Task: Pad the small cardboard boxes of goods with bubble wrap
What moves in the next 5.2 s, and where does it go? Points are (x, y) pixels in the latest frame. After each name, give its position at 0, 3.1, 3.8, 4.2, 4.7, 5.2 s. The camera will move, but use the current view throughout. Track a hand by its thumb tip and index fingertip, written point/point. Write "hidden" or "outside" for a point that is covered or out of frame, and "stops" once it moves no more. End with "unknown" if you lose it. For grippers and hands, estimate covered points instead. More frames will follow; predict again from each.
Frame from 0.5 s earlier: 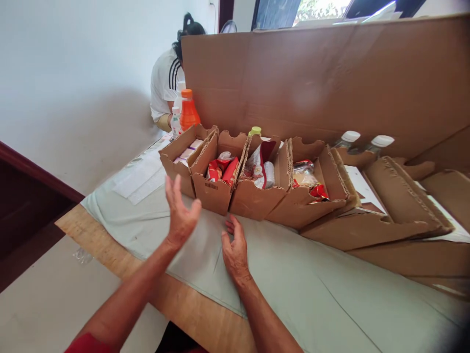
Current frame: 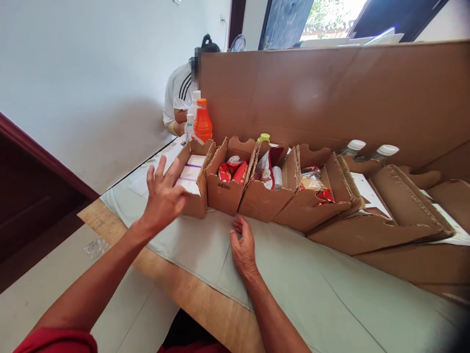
cardboard box of white and purple packs: (189, 176) (354, 278) stops
bubble wrap sheet: hidden (181, 223) outside (305, 345) (307, 346) (296, 345)
left hand: (185, 194)/(187, 198) (184, 207)/(186, 207) (249, 323)/(262, 315) (252, 297)/(267, 280) (262, 335)/(272, 308) (246, 292)/(250, 293)
right hand: (233, 230)/(235, 215) outside outside outside outside outside

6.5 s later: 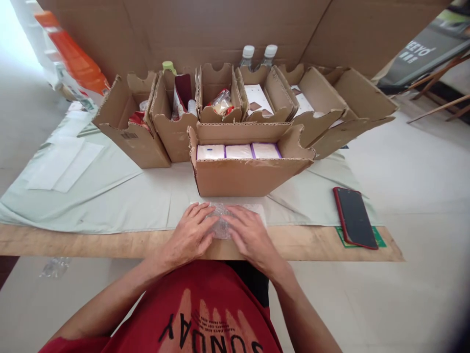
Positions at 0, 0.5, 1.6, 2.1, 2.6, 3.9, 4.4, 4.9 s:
cardboard box of white and purple packs: (247, 162) (247, 162) (247, 162) (247, 162) (247, 162) (230, 185) (48, 223) (70, 148)
bubble wrap sheet: (226, 220) (226, 219) (250, 143) (253, 151) (253, 144) stops
left hand: (208, 229)/(218, 219) (191, 215)/(187, 211) (203, 143)/(196, 159) unknown
right hand: (235, 226)/(223, 216) (273, 222)/(274, 216) (299, 146)/(299, 150) (306, 137)/(306, 137) (321, 127)/(303, 134) (260, 212)/(265, 192) (99, 176)/(106, 152) (126, 185)/(122, 173)

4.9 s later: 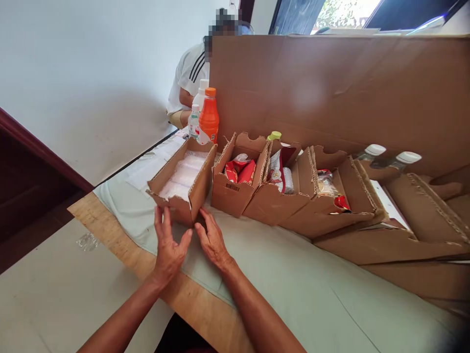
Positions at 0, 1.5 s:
cardboard box of white and purple packs: (184, 181) (209, 165)
left hand: (188, 228)/(165, 205) (216, 207)/(200, 178)
right hand: (196, 224)/(196, 208) (194, 235)/(189, 224)

